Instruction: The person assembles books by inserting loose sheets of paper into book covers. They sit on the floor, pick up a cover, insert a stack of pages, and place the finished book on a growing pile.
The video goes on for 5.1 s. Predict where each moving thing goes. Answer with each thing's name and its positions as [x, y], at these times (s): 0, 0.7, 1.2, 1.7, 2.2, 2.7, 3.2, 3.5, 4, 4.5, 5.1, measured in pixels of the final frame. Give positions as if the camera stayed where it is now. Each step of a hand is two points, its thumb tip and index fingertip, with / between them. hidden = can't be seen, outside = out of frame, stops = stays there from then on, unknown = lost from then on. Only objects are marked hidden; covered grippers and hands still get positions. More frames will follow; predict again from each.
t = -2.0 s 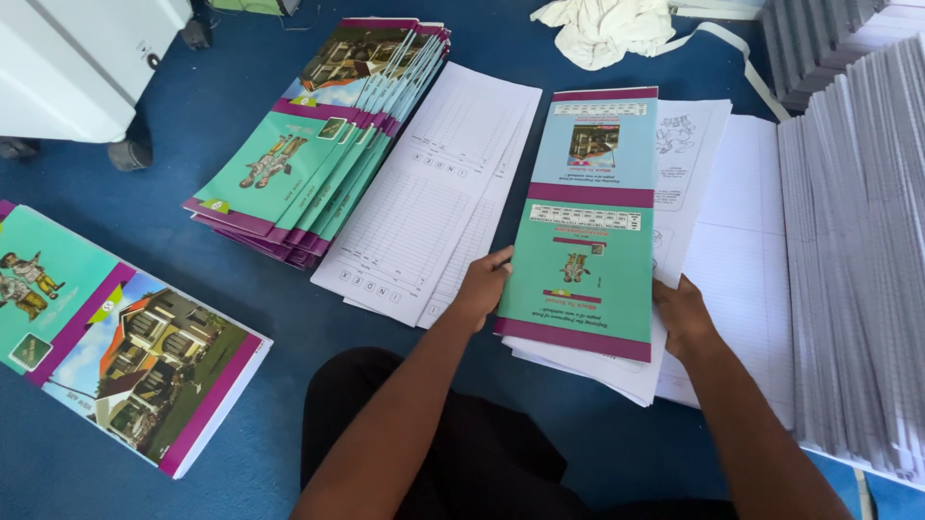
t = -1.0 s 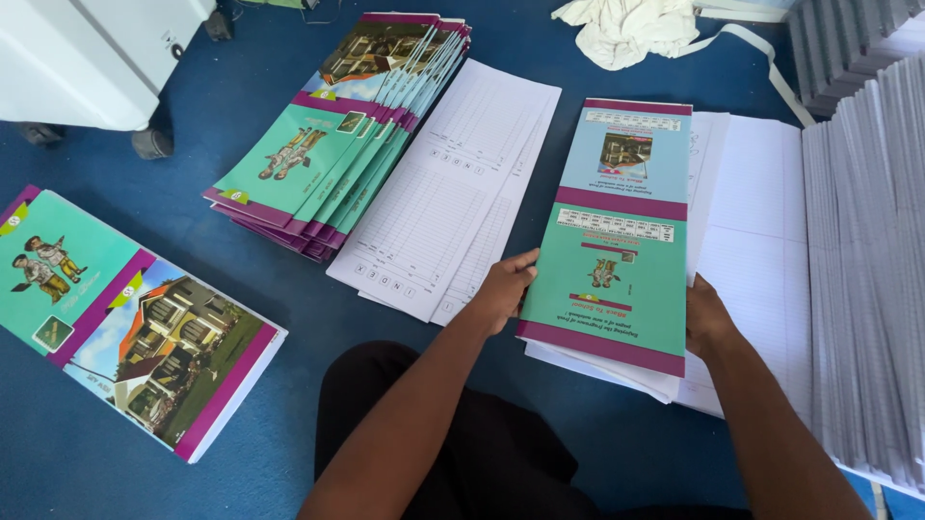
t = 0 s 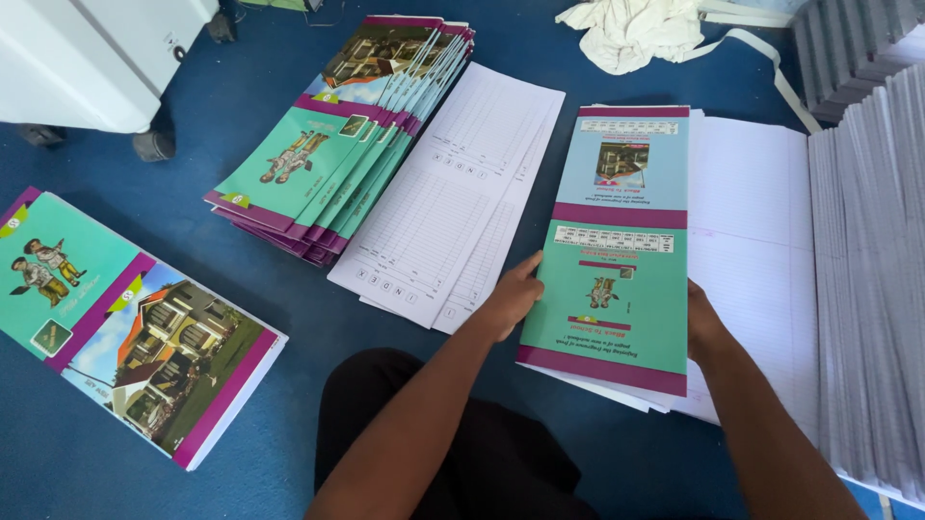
teal and purple book cover with pages: [617, 238] [611, 239] [615, 241] [615, 243] [613, 245] [621, 243] [632, 246] [626, 237] [649, 198] [700, 150] [696, 170]
left hand: [541, 293]/[546, 254] [542, 263]/[540, 236] [546, 241]/[545, 233] [547, 250]/[548, 235] [557, 267]/[543, 234] [564, 269]/[550, 239] [571, 275]/[572, 265] [568, 274]/[565, 254] [597, 223]/[592, 207] [632, 180]/[629, 149] [636, 186]/[630, 158]
right hand: [651, 277]/[652, 279] [647, 272]/[644, 279] [643, 278]/[656, 250] [644, 282]/[655, 250] [643, 278]/[654, 247] [700, 243]/[663, 261] [686, 258]/[685, 247] [686, 252]/[686, 233] [710, 233]/[709, 221] [753, 200]/[758, 191] [740, 218]/[759, 194]

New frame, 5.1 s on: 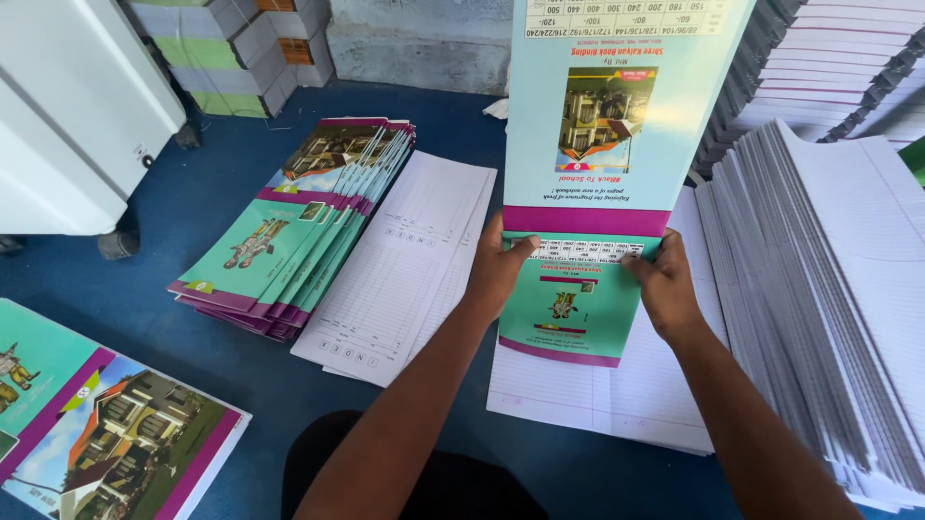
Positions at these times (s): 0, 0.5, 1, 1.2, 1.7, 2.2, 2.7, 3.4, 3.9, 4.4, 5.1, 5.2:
teal and purple book cover with pages: [585, 222] [587, 226] [586, 230] [573, 224] [544, 222] [523, 238] [542, 255] [563, 275] [571, 285] [549, 279] [545, 305] [542, 304]
left hand: [539, 239]/[533, 218] [540, 240]/[538, 223] [541, 247]/[539, 236] [531, 243]/[529, 228] [508, 246]/[502, 236] [472, 274]/[464, 259] [461, 287]/[468, 272] [460, 309]/[486, 302] [504, 331]/[508, 311] [500, 332]/[495, 302] [501, 338]/[492, 320] [496, 339]/[489, 325]
right hand: [627, 256]/[639, 237] [629, 257]/[639, 236] [627, 257]/[636, 233] [630, 240]/[625, 229] [598, 224]/[591, 207] [580, 236]/[564, 218] [587, 235]/[576, 221] [629, 257]/[614, 238] [650, 258]/[631, 245] [599, 275]/[610, 266] [600, 385]/[595, 396] [597, 390]/[594, 397]

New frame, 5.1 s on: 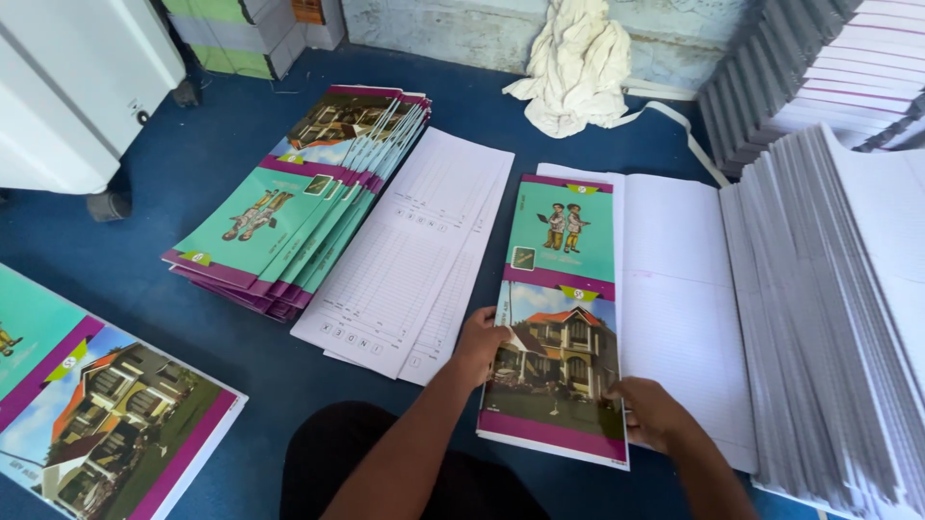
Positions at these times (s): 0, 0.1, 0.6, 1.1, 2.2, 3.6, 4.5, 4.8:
teal and purple book cover with pages: [559, 299] [557, 298] [555, 293] [560, 293] [389, 204] [11, 369] [45, 392] [38, 397]
left hand: [512, 330]/[502, 310] [507, 331]/[499, 315] [512, 366]/[510, 363] [503, 371]/[500, 361] [362, 334]/[354, 319] [39, 505]/[19, 494] [78, 513]/outside [75, 513]/[17, 519]
right hand: [611, 385]/[603, 396] [608, 390]/[603, 396] [607, 385]/[602, 386] [600, 386]/[606, 374] [469, 292]/[466, 271] [134, 382]/[121, 362] [159, 395]/[156, 379] [158, 396]/[150, 379]

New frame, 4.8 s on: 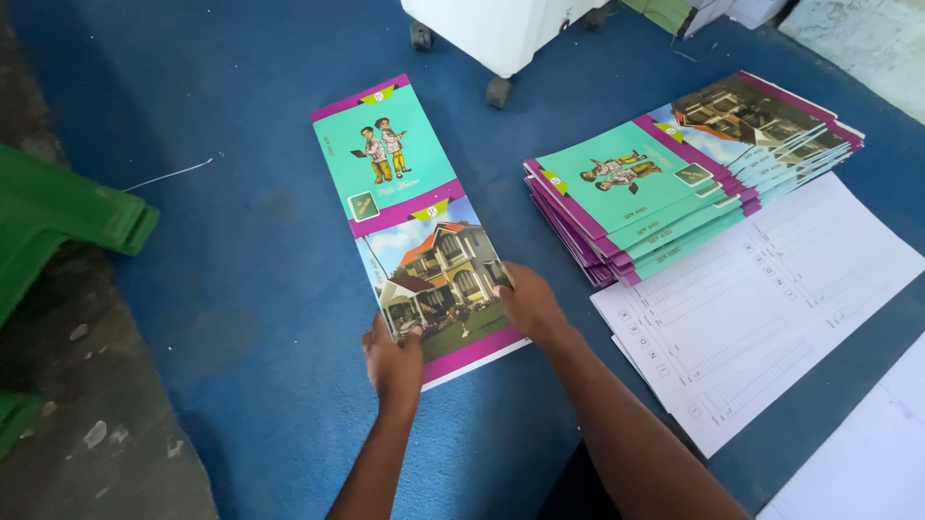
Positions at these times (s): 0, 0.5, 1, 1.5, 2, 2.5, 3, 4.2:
teal and purple book cover with pages: [412, 221] [412, 223] [413, 227] [427, 233] [535, 305] stops
left hand: [416, 332]/[385, 307] [419, 332]/[397, 313] [422, 339]/[390, 318] [427, 332]/[375, 308] [590, 306]/[583, 293] [851, 457]/[846, 429] outside outside
right hand: [501, 287]/[499, 268] [500, 288]/[503, 264] [499, 292]/[509, 268] [552, 273]/[563, 247] [725, 315]/[735, 290] [891, 457]/[901, 433] outside outside

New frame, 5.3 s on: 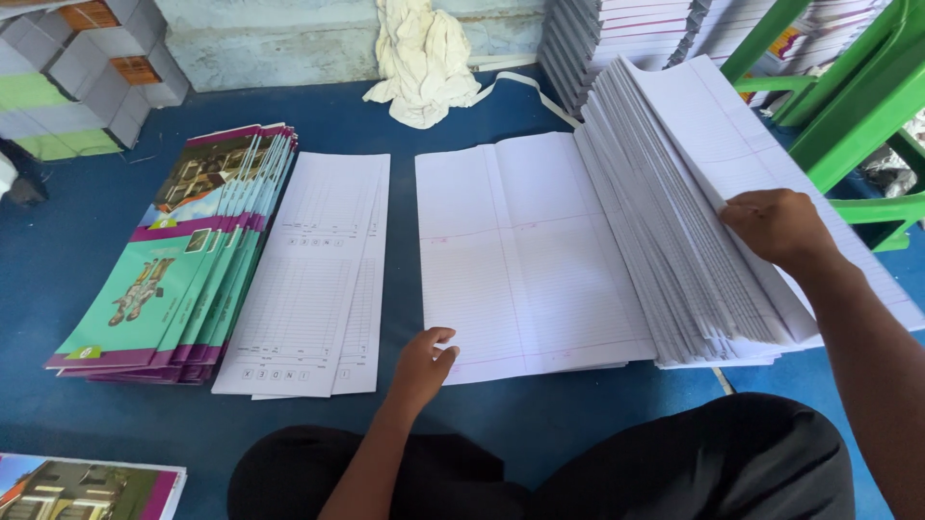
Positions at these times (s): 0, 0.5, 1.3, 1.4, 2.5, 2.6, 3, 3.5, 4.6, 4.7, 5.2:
folded bundle of lined pages: [752, 188] [759, 195] [739, 212] [738, 213] [682, 224] [681, 223] [639, 215] [586, 233] [568, 232] stops
large lined paper sheet: [513, 253] [513, 253] [513, 253] [513, 253] [513, 253] [513, 253] [513, 253] [513, 253] [494, 256] stops
left hand: [455, 348]/[453, 332] [481, 349]/[481, 340] [645, 273]/[642, 286] [665, 258]/[661, 276] [627, 295]/[623, 275] [624, 300]/[620, 277] [589, 323]/[583, 311] [446, 346]/[433, 337] [445, 352]/[422, 341] [445, 350]/[426, 340] [437, 347]/[424, 346]
right hand: [724, 212]/[725, 210] [686, 216]/[696, 215] [729, 237]/[780, 251] [727, 237]/[779, 248] [718, 213]/[729, 238] [718, 212]/[712, 225] [673, 227]/[676, 206] [614, 240]/[614, 225] [596, 237]/[598, 225] stops

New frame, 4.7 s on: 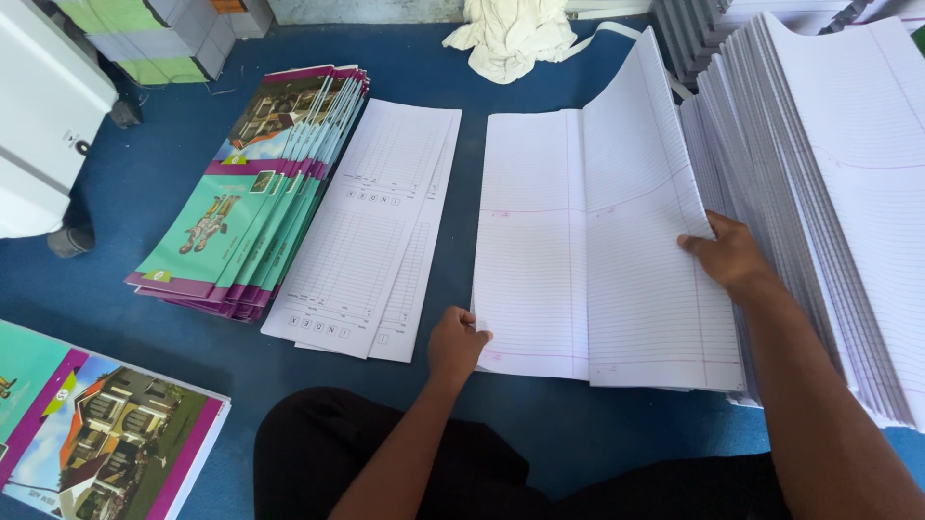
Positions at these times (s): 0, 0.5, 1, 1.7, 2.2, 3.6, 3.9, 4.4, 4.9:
folded bundle of lined pages: [650, 231] [652, 231] [653, 229] [654, 233] [692, 252] [636, 251] [608, 254] [593, 250] [595, 250]
large lined paper sheet: [556, 243] [554, 243] [556, 243] [557, 235] [632, 223] [632, 243] [603, 251] [590, 249] [593, 249]
left hand: [491, 334]/[472, 320] [482, 330]/[469, 326] [479, 316]/[469, 318] [539, 298]/[543, 300] [663, 309]/[658, 314] [564, 296]/[572, 296] [549, 307]/[554, 307] [544, 308]/[541, 303] [546, 304]/[546, 301]
right hand: [681, 239]/[687, 224] [683, 241]/[688, 227] [684, 237]/[689, 222] [685, 237]/[693, 225] [688, 240]/[691, 227] [669, 243]/[673, 234] [643, 253]/[644, 246] [624, 262]/[647, 262] [629, 267]/[640, 282]

